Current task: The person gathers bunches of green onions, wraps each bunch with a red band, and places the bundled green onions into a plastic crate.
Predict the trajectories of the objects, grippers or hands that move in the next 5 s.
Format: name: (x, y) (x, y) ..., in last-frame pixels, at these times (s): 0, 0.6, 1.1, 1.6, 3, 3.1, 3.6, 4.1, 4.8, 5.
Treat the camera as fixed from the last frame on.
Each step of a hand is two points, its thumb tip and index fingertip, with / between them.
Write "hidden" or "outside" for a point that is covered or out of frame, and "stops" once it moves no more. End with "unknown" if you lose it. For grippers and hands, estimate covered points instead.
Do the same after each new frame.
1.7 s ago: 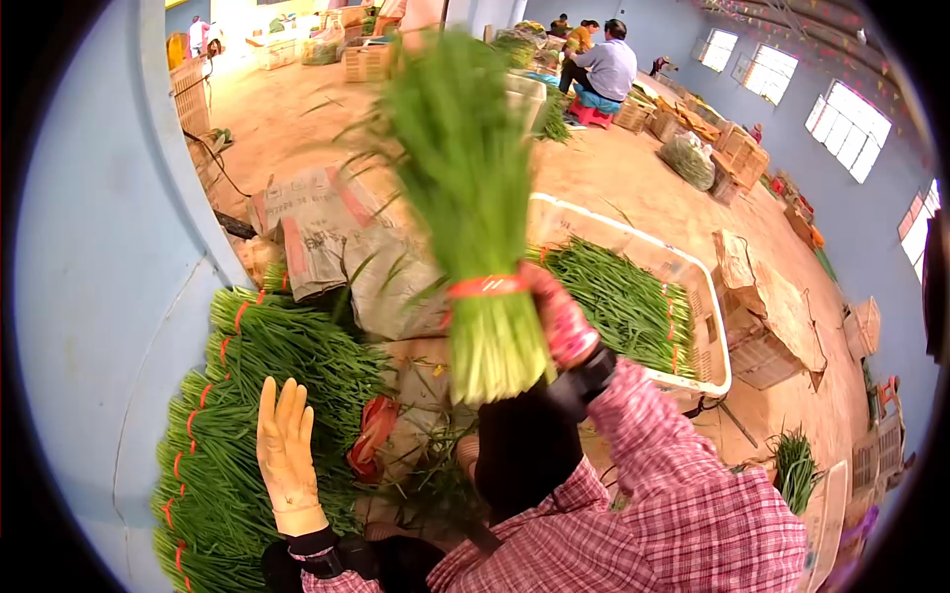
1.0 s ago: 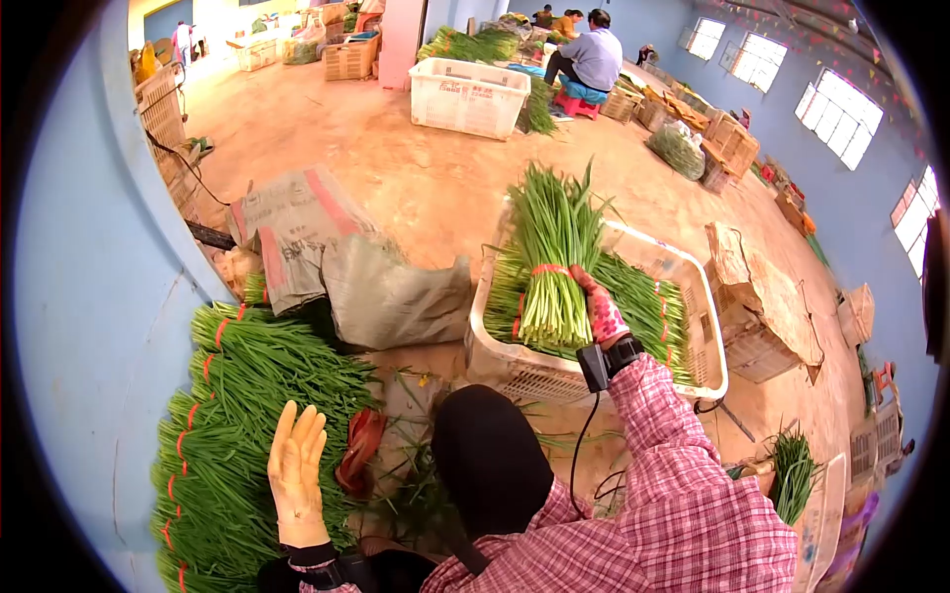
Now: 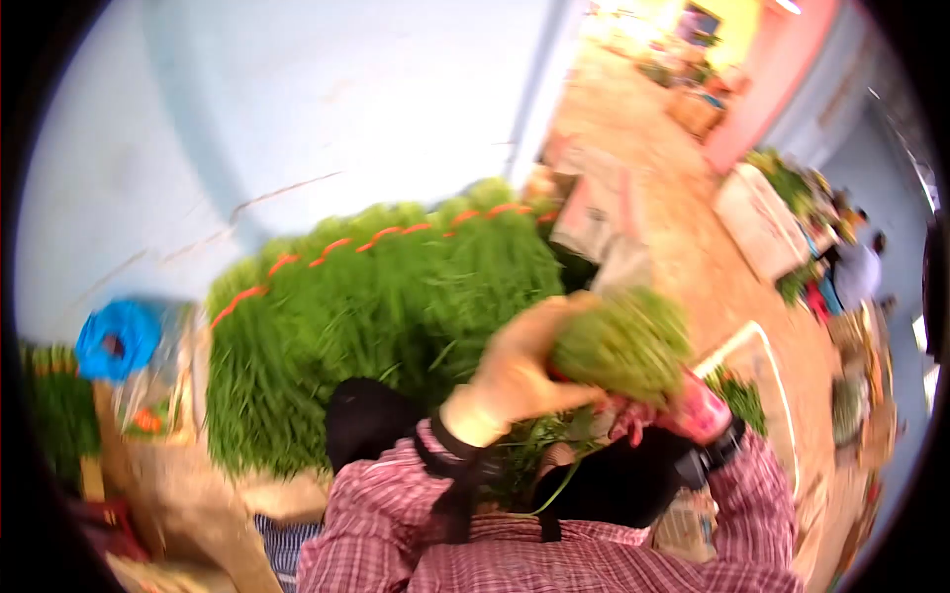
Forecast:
bunch of green onions with red band: (616, 353) (556, 359) (497, 328) (491, 325) (542, 380) (544, 382) (551, 378) (551, 391) (545, 393) (548, 383)
red cloth rag: (549, 376) (549, 376) (549, 376) (531, 366) (601, 295) (571, 299) (630, 274) (579, 324) (628, 328) (662, 314)
left hand: (607, 385)/(601, 310) (570, 353)/(556, 312) (464, 303)/(467, 287) (481, 319)/(475, 297) (563, 364)/(560, 322) (564, 365)/(560, 327) (572, 373)/(570, 335) (573, 382)/(574, 333) (555, 396)/(565, 352) (552, 392)/(564, 350)
right hand: (647, 367)/(610, 374) (573, 347)/(572, 317) (621, 290)/(615, 290) (509, 381)/(513, 378) (588, 303)/(587, 257) (566, 312)/(566, 268) (614, 288)/(606, 258) (584, 342)/(562, 312) (625, 339)/(601, 302) (661, 342)/(628, 294)

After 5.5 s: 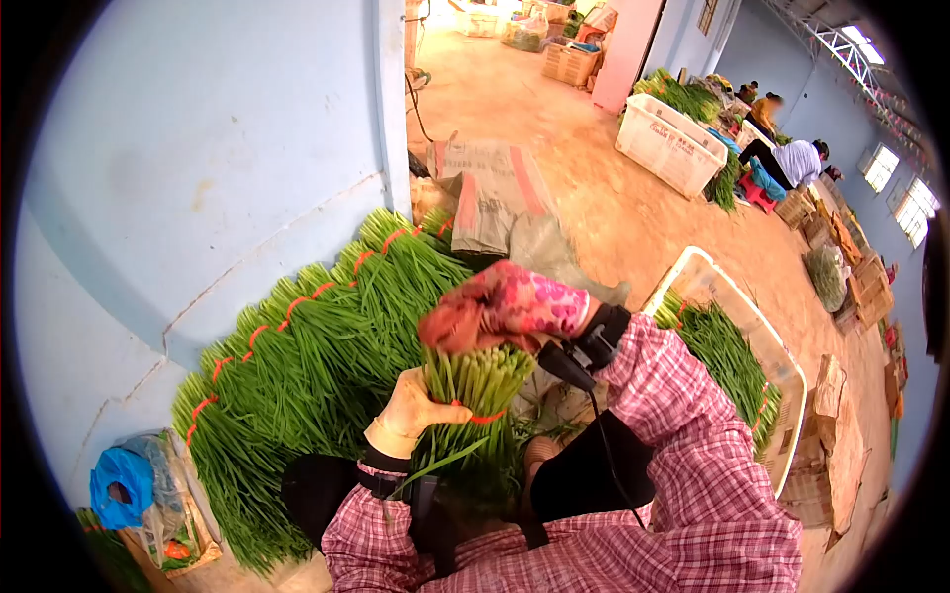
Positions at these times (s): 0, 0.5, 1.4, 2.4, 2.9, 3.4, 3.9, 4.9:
bunch of green onions with red band: (472, 415) (451, 399) (462, 415) (447, 397) (456, 387) (437, 330) (475, 303) (444, 288)
red cloth rag: (459, 322) (503, 271) (441, 309) (465, 278) (444, 333) (415, 408) stops
left hand: (471, 416)/(472, 370) (430, 395)/(438, 345) (427, 384)/(460, 355) (463, 384)/(450, 341) (472, 385)/(445, 336) (478, 399)/(547, 385) (451, 380)/(460, 368) (454, 377)/(396, 326)
right hand: (477, 333)/(444, 317) (521, 261)/(481, 236) (445, 314)/(429, 295) (483, 284)/(463, 272) (469, 280)/(457, 270) (539, 360)/(500, 352) (525, 342)/(516, 297) (465, 341)/(464, 344)

